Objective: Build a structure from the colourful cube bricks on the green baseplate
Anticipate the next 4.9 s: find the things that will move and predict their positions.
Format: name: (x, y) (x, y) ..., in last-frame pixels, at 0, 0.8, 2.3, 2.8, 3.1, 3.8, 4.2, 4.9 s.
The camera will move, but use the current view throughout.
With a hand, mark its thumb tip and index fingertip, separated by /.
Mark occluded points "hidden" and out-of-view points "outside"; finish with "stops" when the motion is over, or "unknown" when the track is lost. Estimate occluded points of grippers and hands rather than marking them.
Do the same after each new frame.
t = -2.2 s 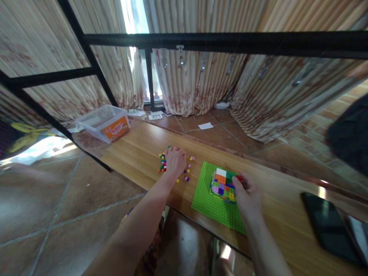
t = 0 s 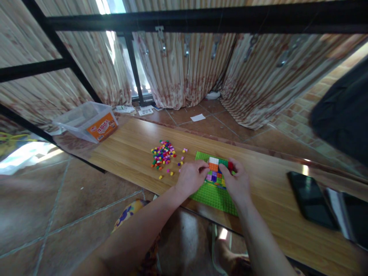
left hand: (209, 170)/(210, 170) (208, 169)/(211, 172) (166, 164)/(171, 164) (167, 161)/(171, 164) (178, 157)/(180, 158) (211, 169)/(218, 169) (217, 173)/(221, 172) (215, 172)/(216, 169)
right hand: (221, 164)/(227, 158) (213, 165)/(224, 157) (226, 162)/(227, 159) (227, 161)/(227, 158) (228, 161)/(227, 158) (233, 161)/(232, 158) (232, 162)/(231, 158) (228, 163)/(229, 159)

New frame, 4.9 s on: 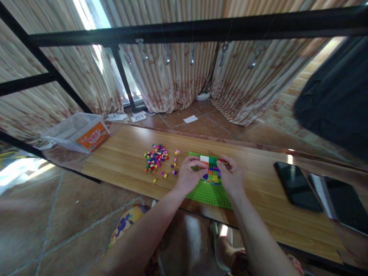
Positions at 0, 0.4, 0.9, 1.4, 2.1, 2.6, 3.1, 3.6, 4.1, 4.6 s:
left hand: (207, 171)/(207, 167) (207, 170)/(206, 167) (206, 170)/(207, 167) (203, 167)/(205, 166) (147, 167)/(151, 166) (152, 174)/(157, 174) (190, 168)/(193, 169) (202, 170)/(204, 174) (204, 169)/(206, 171) (203, 169)/(207, 166)
right hand: (218, 161)/(219, 156) (211, 165)/(217, 156) (210, 166)/(216, 156) (210, 166)/(216, 156) (216, 162)/(219, 157) (215, 162)/(218, 157) unknown

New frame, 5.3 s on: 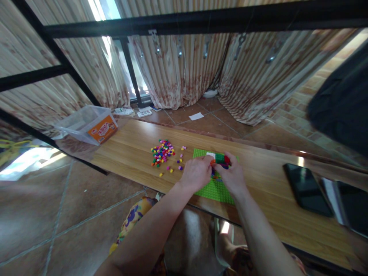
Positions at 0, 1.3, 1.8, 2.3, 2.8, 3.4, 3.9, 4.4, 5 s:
pile of small colourful cube bricks: (163, 152) (163, 152) (163, 152) (163, 152) (163, 152) (163, 152) (162, 154) (161, 156) (159, 159)
small orange cube brick: hidden hidden hidden (187, 163) (154, 146) (146, 143) (143, 141) (139, 139) (134, 139)
left hand: (210, 166)/(213, 162) (153, 166)/(152, 167) (167, 162)/(167, 164) (188, 168)/(186, 170) (157, 150)/(156, 153) (146, 144)/(147, 146) (144, 142)/(145, 144) (139, 141)/(140, 143) (135, 141)/(136, 143)

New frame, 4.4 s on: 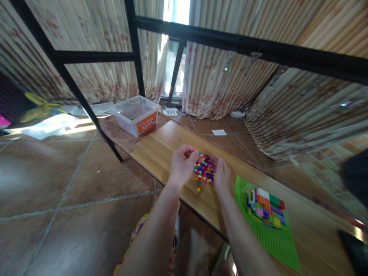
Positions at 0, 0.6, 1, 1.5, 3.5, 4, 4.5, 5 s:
pile of small colourful cube bricks: (201, 170) (199, 172) (207, 176) stops
small orange cube brick: (197, 150) (192, 148) (207, 163) (250, 198) hidden hidden hidden hidden
left hand: (197, 153)/(198, 155) (193, 150)/(193, 153) (206, 165)/(207, 167) (253, 200)/(251, 203) (261, 203)/(259, 205) stops

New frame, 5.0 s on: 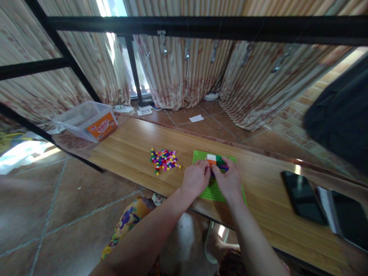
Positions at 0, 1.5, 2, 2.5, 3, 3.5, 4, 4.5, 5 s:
left hand: (209, 168)/(209, 171) (151, 169)/(156, 167) (157, 164)/(159, 163) (201, 174)/(204, 174) (208, 173)/(209, 175) (206, 172)/(210, 174) (209, 173)/(209, 171) (210, 173)/(210, 173) (157, 174)/(157, 173)
right hand: (214, 165)/(221, 157) (224, 165)/(222, 162) stops

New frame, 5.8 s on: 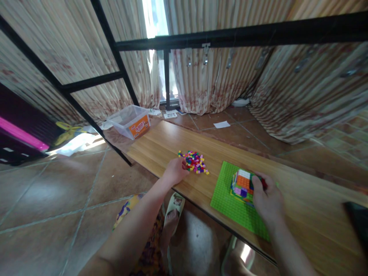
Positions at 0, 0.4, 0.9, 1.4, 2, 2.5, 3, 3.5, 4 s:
left hand: (188, 172)/(188, 168) (191, 169)/(189, 169) (216, 173)/(220, 172) (234, 185)/(238, 186) (237, 187)/(239, 185) (236, 186)/(240, 183) (236, 185)/(240, 183) (222, 175)/(228, 173) (175, 161)/(179, 160)
right hand: (255, 177)/(253, 173) (256, 176)/(253, 172) (294, 177)/(272, 172) (293, 179)/(273, 177) (270, 176)/(263, 174) (241, 182)/(251, 168) (239, 181)/(248, 170) (257, 178)/(260, 170) (259, 176)/(258, 172)

